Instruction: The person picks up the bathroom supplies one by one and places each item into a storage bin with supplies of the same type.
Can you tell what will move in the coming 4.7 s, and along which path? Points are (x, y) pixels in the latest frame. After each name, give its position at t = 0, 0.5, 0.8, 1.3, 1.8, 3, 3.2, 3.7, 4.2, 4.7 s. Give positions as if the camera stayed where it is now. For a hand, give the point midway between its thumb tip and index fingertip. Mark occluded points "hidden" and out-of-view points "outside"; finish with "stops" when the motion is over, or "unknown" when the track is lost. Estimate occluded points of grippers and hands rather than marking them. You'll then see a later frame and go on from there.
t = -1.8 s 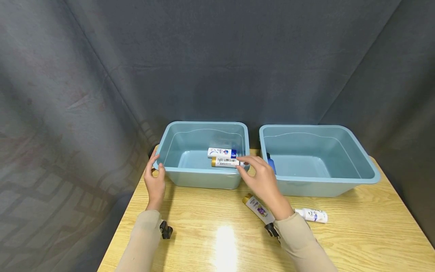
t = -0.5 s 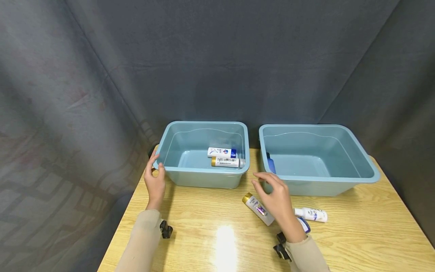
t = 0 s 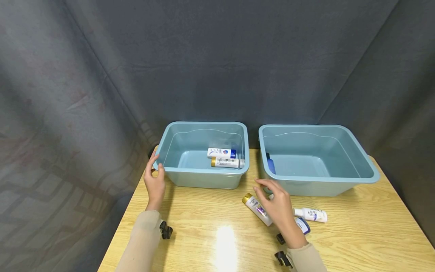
right hand: (258, 187) (259, 193) (258, 195) (258, 199) (259, 203) stops

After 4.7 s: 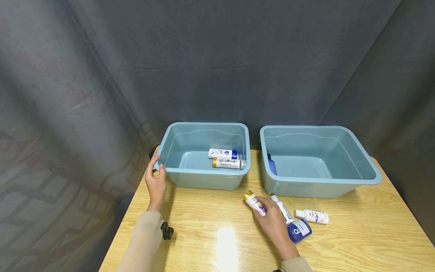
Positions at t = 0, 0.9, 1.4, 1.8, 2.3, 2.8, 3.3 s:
white shampoo bottle with gold cap and purple label: (258, 206) (254, 202) (251, 200) (249, 198) (245, 193) (239, 190) (234, 186)
right hand: (259, 206) (255, 203) (253, 201) (250, 198) (247, 194) (241, 191) (236, 188)

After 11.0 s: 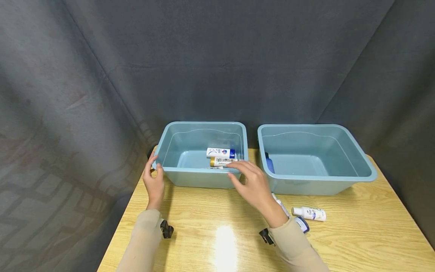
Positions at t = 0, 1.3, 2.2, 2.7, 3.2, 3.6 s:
left hand: (158, 161) (157, 160) (156, 158) (167, 154) (189, 150) (207, 151)
right hand: (229, 172) (257, 185) (282, 189) (293, 192) (305, 195) (311, 197)

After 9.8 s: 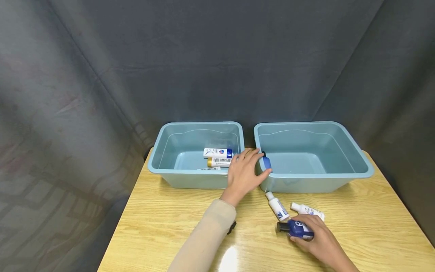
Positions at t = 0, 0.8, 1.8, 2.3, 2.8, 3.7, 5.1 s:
dark blue bottle with black cap: (296, 230) (300, 221) (309, 203) (315, 192) (313, 181) (304, 163) (296, 159)
right hand: (294, 233) (300, 224) (310, 207) (316, 196) (312, 184) (304, 166) (296, 162)

